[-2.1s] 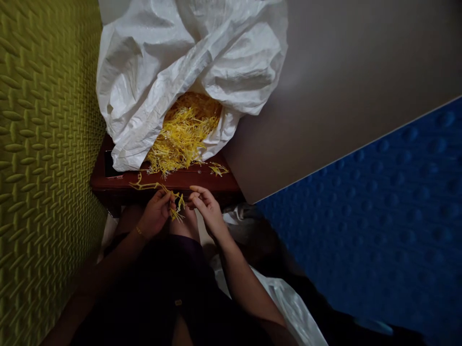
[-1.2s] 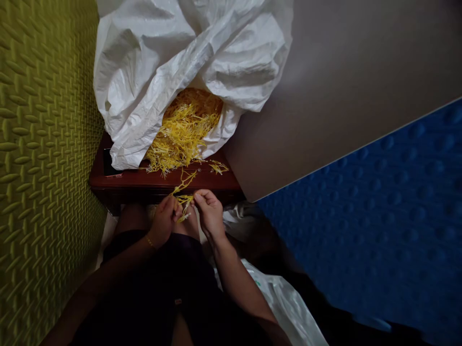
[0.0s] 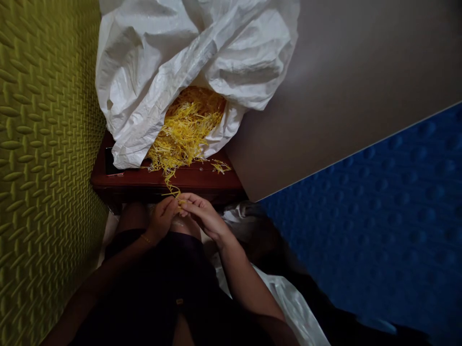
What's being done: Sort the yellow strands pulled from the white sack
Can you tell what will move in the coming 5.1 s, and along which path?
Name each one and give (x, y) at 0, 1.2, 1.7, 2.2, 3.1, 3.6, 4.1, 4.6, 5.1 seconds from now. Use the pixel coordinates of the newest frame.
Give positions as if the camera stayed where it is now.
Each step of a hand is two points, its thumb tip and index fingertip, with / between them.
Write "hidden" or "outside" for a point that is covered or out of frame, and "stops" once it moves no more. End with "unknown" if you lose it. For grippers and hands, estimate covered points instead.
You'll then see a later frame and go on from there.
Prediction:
small tangle of yellow strands: (179, 201) (175, 203) (176, 207) (158, 199) (173, 197) (173, 204) (178, 199) stops
left hand: (177, 201)/(175, 214) (171, 195)/(167, 209) (173, 195)/(168, 209) (153, 188)/(151, 203) (158, 183)/(165, 189) (163, 189)/(168, 193) (171, 213)/(171, 223) (177, 211)/(182, 211) (176, 209)/(182, 210)
right hand: (182, 204)/(177, 199) (178, 198)/(176, 187) (182, 193)/(183, 210) unknown

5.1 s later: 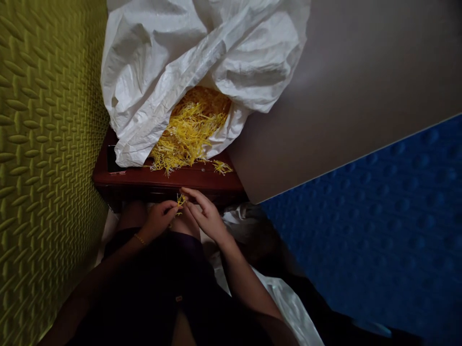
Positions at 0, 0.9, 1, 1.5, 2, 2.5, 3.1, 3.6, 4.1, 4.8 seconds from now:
small tangle of yellow strands: (181, 202) (182, 204) (183, 205) (180, 207) (186, 204) (220, 164) hidden hidden hidden hidden
left hand: (179, 208)/(184, 210) (176, 210)/(182, 211) (179, 212)/(184, 213) (180, 214)/(181, 220) (182, 215)/(182, 222) (177, 219)/(181, 216) (164, 208)/(167, 206) (167, 183)/(168, 181) (152, 180)/(152, 179) (159, 171)/(156, 166)
right hand: (190, 204)/(182, 190) (208, 190)/(202, 185) (194, 198)/(187, 193) (185, 204)/(176, 203) (191, 201)/(186, 200) (228, 164)/(224, 159) (170, 169)/(169, 167) (170, 174)/(168, 173) (162, 168)/(162, 170) (177, 164)/(178, 155)

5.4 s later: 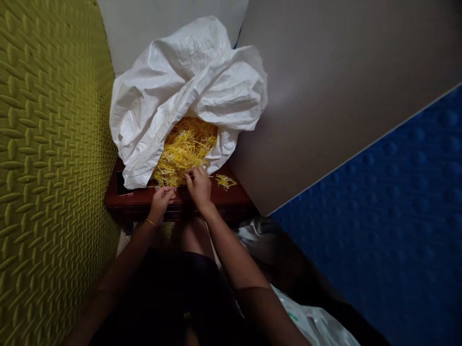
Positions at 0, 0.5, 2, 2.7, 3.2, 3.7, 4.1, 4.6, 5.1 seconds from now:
clump of yellow strands: hidden (175, 183) (182, 198) (179, 204) (180, 209) (181, 218) (179, 214) (179, 205) (172, 206)
left hand: (174, 191)/(174, 190) (177, 186)/(178, 184) (182, 197)/(179, 201) (169, 216)/(166, 217) (176, 231)/(173, 230) (157, 225)/(160, 222) (177, 215)/(177, 210) (171, 213)/(170, 207) (174, 206)/(175, 205)
right hand: (188, 173)/(186, 174) (198, 168)/(195, 164) (205, 165)/(198, 165) (194, 198)/(193, 197) (182, 208)/(184, 202) (185, 226)/(186, 219) (184, 217)/(185, 211) (184, 212)/(188, 205) (177, 224)/(176, 210)

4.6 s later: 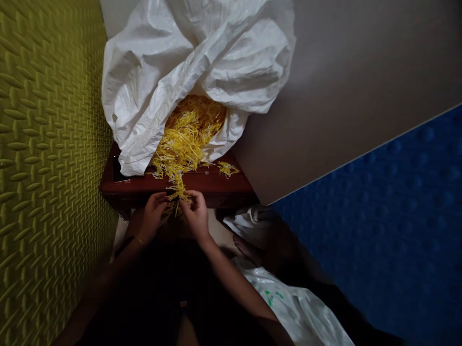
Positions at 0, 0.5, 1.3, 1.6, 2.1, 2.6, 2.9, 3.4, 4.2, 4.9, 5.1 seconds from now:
clump of yellow strands: (177, 194) (169, 196) (173, 210) (176, 209) (183, 218) (186, 219) (184, 221) (186, 224) (178, 228) (182, 219) (178, 224)
left hand: (168, 202)/(167, 197) (172, 195)/(172, 194) (180, 206)/(182, 205) (179, 202)/(180, 204) (184, 204)/(183, 209) (186, 209)/(183, 215) (186, 209)/(183, 215) (192, 206)/(189, 211) (182, 207)/(180, 215) (182, 204)/(181, 210) (180, 203)/(179, 211)
right hand: (182, 201)/(186, 194) (173, 214)/(174, 199) (182, 204)/(180, 200) (184, 202)/(182, 203) (193, 198)/(186, 186) (188, 199)/(184, 201) (190, 197)/(192, 198) (199, 190)/(202, 192) (236, 177)/(238, 181) (184, 205)/(184, 205) (220, 183)/(220, 184)

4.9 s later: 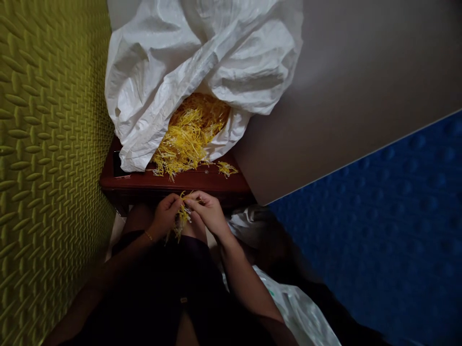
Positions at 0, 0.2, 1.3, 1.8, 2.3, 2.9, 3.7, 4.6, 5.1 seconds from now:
clump of yellow strands: (181, 215) (178, 220) (177, 211) (178, 214) (177, 219) (178, 206) (177, 210) (176, 210) (178, 213)
left hand: (182, 200)/(181, 207) (180, 200)/(178, 207) (179, 198)/(178, 198) (179, 199)/(178, 202) (177, 200)/(177, 203) (178, 196)/(175, 195) (180, 202)/(182, 202) (179, 205)/(182, 207) (183, 210)/(184, 214)
right hand: (185, 201)/(184, 201) (220, 181)/(220, 182) (187, 195)/(186, 196) (186, 200)/(183, 194) (233, 169)/(231, 167) (191, 199)/(188, 199) (187, 204)/(183, 199) (182, 206)/(180, 202) (210, 182)/(208, 185)

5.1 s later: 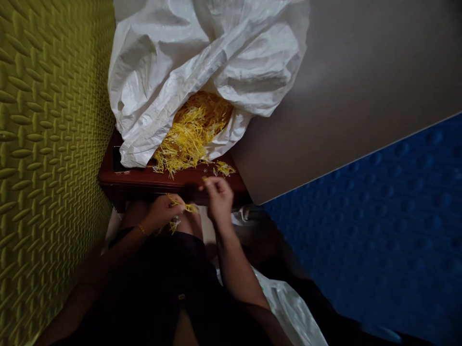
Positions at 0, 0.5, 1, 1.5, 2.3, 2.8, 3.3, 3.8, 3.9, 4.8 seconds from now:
clump of yellow strands: (179, 209) (179, 202) (180, 202) (179, 203) (182, 200) (180, 202) (181, 200) (176, 194) (177, 194) (179, 203)
left hand: (184, 206)/(185, 210) (180, 198)/(180, 200) (182, 201)/(183, 204) (180, 201)/(183, 204) (181, 199)/(183, 200) (179, 200)/(182, 202) (183, 199)/(186, 200) (179, 195)/(182, 196) (184, 204)/(188, 204) (183, 190)/(182, 193)
right hand: (212, 180)/(209, 183) (200, 193)/(193, 186) (192, 195)/(189, 196) (186, 199)/(185, 201) (189, 195)/(187, 196) (185, 202)/(182, 204) (189, 198)/(188, 202) (185, 190)/(184, 193) (200, 178)/(198, 181) (206, 178)/(195, 176)

